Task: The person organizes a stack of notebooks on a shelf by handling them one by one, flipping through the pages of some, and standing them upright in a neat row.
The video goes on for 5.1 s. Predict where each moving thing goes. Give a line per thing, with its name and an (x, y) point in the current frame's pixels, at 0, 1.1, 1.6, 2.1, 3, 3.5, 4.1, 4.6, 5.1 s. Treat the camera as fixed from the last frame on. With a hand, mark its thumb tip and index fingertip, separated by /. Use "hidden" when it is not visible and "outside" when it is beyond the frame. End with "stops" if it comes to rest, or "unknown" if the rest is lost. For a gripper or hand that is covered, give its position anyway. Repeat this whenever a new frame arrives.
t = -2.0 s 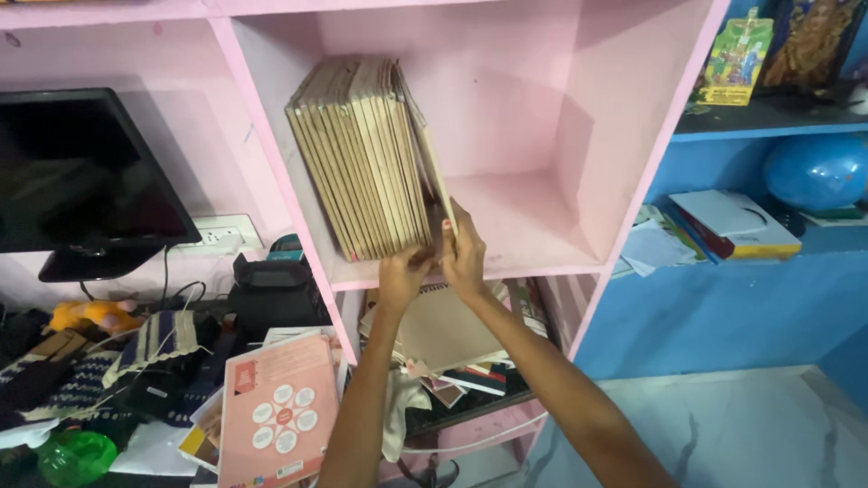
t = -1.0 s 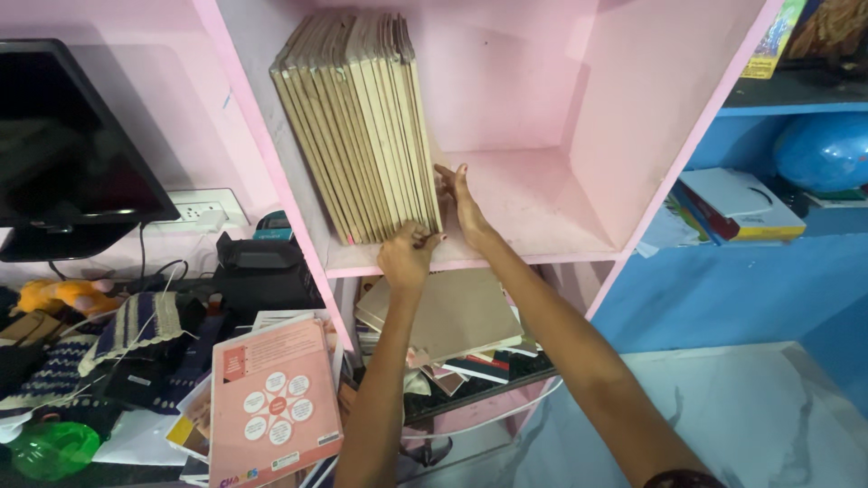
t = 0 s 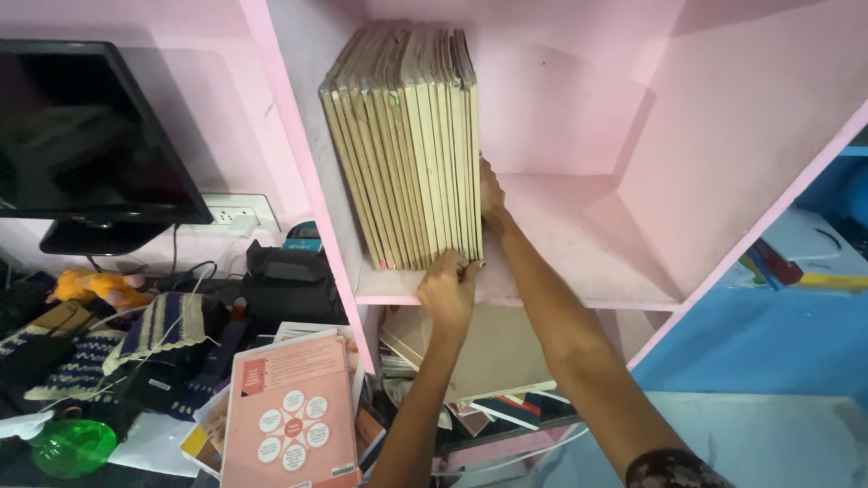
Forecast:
tan paper-covered notebook: (476, 160) (475, 158) (493, 181) stops
tan Little Champs notebook with pink corner label: (496, 350) (496, 350) (496, 350) (496, 350) (497, 347) (551, 377) (561, 354) (556, 320) (562, 325)
left hand: (481, 261)/(462, 269) (478, 261)/(460, 266) (475, 264)/(461, 267) (470, 340)/(459, 319) (465, 399)/(476, 409) (500, 405)/(480, 375) (509, 386)/(504, 373) (508, 367)/(501, 349) (518, 374)/(508, 355)
right hand: (478, 154)/(474, 155) (476, 155)/(466, 156) (509, 189)/(515, 183) (529, 344)/(530, 324) (517, 406)/(501, 384) (603, 387)/(608, 364) (649, 433)/(714, 396) (657, 458)/(657, 422) (679, 446)/(694, 425)

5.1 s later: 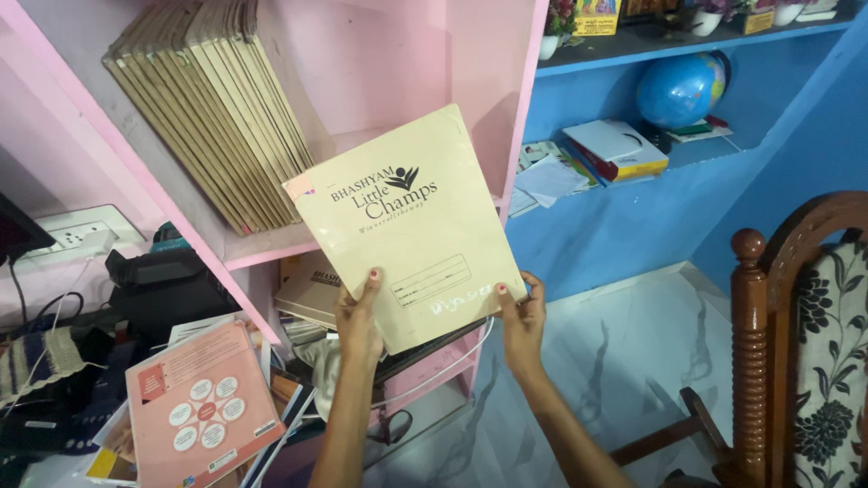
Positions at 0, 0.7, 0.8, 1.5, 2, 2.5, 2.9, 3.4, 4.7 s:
tan Little Champs notebook with pink corner label: (407, 230) (397, 264) (402, 263) (394, 270) (453, 215) (422, 224) (383, 187) (348, 111) (300, 113)
left hand: (376, 275)/(369, 266) (384, 277)/(392, 271) (370, 275)/(380, 266) (374, 279)/(366, 265) (403, 267)/(372, 245) (414, 264)/(418, 266) (393, 230)/(390, 226) (378, 175)/(335, 120) (331, 183)/(317, 194)
right hand: (502, 288)/(515, 273) (440, 361)/(417, 350) (419, 365)/(402, 355) (461, 325)/(455, 291) (488, 287)/(484, 281) (473, 276)/(450, 272) (452, 262)/(491, 219) (368, 229)/(373, 196) (322, 206)/(322, 135)

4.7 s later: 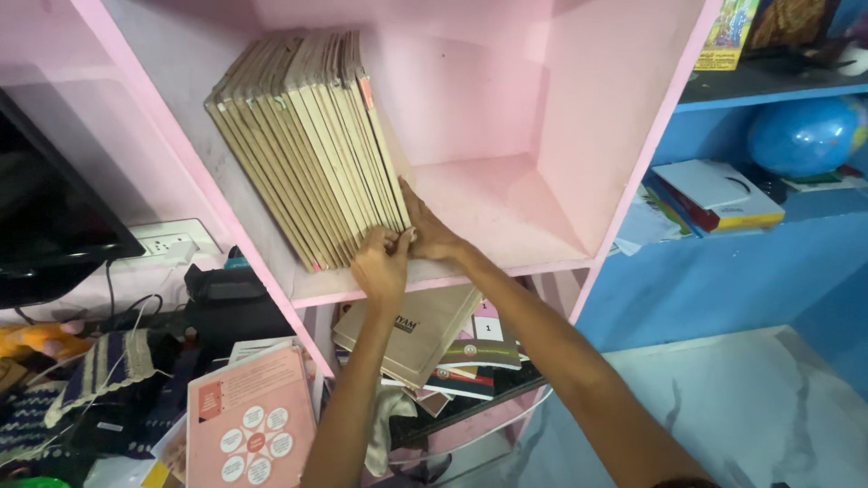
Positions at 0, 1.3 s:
right hand: (395, 249)/(405, 175) (399, 151)/(389, 160)

